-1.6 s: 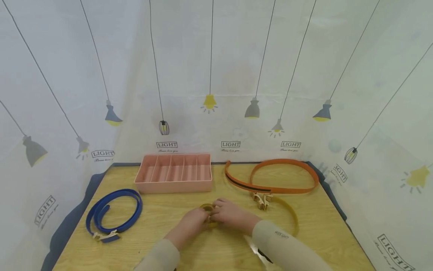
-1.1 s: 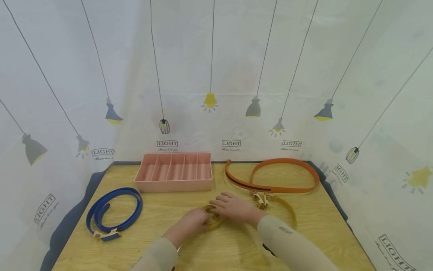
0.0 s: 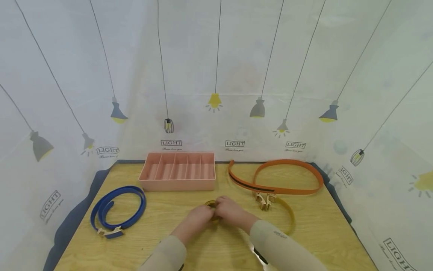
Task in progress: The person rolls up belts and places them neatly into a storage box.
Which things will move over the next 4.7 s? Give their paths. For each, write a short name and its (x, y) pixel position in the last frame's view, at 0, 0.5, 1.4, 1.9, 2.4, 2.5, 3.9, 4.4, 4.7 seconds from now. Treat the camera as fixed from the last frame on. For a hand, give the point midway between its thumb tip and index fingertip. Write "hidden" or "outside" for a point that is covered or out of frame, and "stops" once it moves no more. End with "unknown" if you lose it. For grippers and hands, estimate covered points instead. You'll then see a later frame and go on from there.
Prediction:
yellow belt with gold buckle: (213, 210) (214, 216) (212, 219) (213, 210) (213, 212) (213, 212) (212, 211) (218, 217) (219, 221)
left hand: (214, 217) (213, 218) (209, 221) (213, 218) (213, 216) (213, 217) (216, 217) (212, 223) (213, 228)

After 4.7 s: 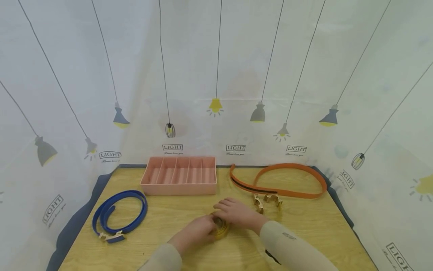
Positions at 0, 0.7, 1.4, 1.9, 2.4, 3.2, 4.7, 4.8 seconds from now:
left hand: (214, 232) (214, 224) (218, 226) (215, 229) (215, 228) (218, 230) (221, 227) (220, 227)
right hand: (220, 213) (222, 223) (225, 226) (226, 221) (225, 227) (227, 228) (232, 224) (232, 222)

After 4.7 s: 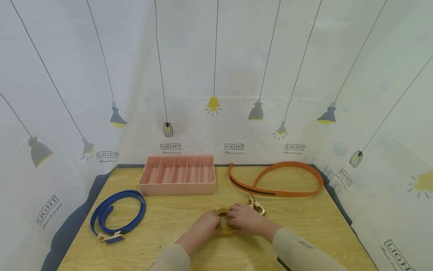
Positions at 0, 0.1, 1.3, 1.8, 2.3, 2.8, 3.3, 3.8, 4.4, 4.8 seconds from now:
yellow belt with gold buckle: (225, 222) (225, 222) (223, 223) (224, 224) (220, 220) (222, 223) (219, 225) (219, 226) (216, 226) (213, 225)
left hand: (219, 226) (219, 226) (221, 227) (219, 228) (222, 231) (221, 230) (217, 233) (215, 230) (210, 224) (209, 224)
right hand: (231, 223) (231, 221) (228, 223) (229, 220) (224, 222) (226, 221) (225, 223) (225, 223) (224, 223) (221, 216)

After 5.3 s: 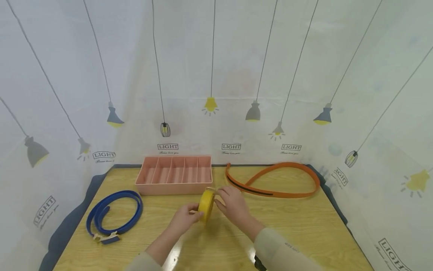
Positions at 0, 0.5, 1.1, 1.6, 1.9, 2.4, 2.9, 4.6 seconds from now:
yellow belt with gold buckle: (206, 205) (202, 176) (205, 167) (204, 169) stops
left hand: (205, 206) (203, 180) (205, 171) (205, 173) (204, 173) (204, 172) (204, 170) (166, 213)
right hand: (215, 195) (207, 185) (206, 176) (206, 178) (206, 179) (206, 179) (209, 177) (226, 203)

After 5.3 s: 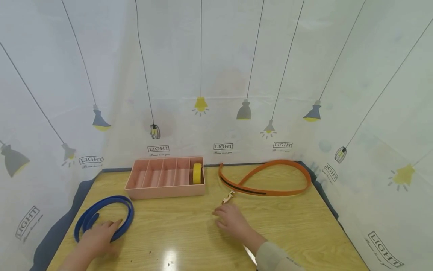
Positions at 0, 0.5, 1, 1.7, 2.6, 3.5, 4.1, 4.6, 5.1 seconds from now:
blue belt with gold buckle: (104, 221) (104, 221) (116, 222) (157, 218) (183, 216) stops
left hand: (126, 233) (119, 234) (134, 233) (172, 231) (198, 229) (195, 230) (183, 228) (184, 226) (182, 224)
right hand: (215, 213) (212, 217) (210, 220) (202, 226) (201, 231) (209, 229) (226, 230) (232, 232) (241, 227)

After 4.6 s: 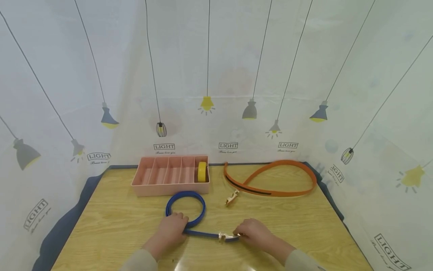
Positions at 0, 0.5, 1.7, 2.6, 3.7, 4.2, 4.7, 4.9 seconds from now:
blue belt with gold buckle: (188, 215) (188, 216) (196, 216) (195, 221) (182, 227) (180, 228) (183, 230) (184, 230)
left hand: (188, 224) (186, 221) (199, 226) (191, 228) (174, 228) (176, 230) (182, 230) (184, 229)
right hand: (236, 231) (245, 226) (211, 230) (222, 235) (254, 232) (260, 228) (248, 235) (243, 239)

